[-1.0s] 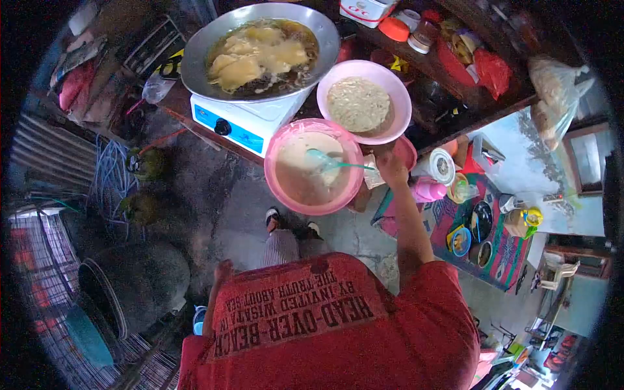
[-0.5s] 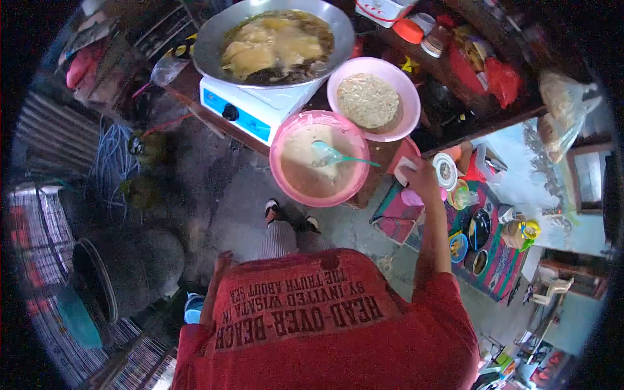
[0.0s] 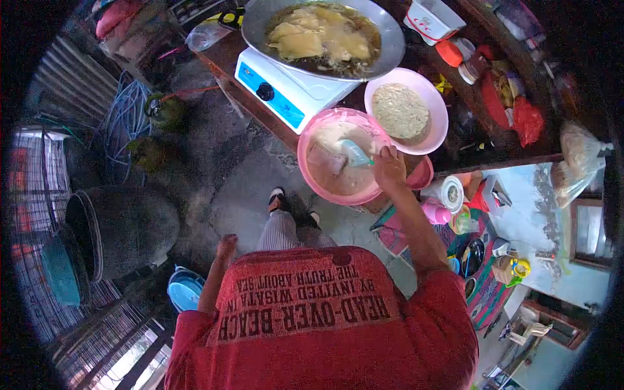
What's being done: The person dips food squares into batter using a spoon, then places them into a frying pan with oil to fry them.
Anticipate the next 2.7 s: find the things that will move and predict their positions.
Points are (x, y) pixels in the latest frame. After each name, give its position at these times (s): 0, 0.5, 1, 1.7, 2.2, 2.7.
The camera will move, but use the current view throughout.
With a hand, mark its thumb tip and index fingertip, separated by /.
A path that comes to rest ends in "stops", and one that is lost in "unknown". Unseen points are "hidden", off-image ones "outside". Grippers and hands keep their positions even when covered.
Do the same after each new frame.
teal plastic spoon: (362, 158) (359, 159) (364, 145) (370, 161) (350, 149) (351, 153)
pale square tempeh slice: (331, 162) (332, 159) (337, 139) (331, 145) (328, 148) (326, 147)
right hand: (373, 167)/(377, 157) (369, 166)/(370, 158) (369, 156)/(371, 143) (382, 167)/(382, 160) (357, 155)/(359, 149) (359, 160)/(360, 155)

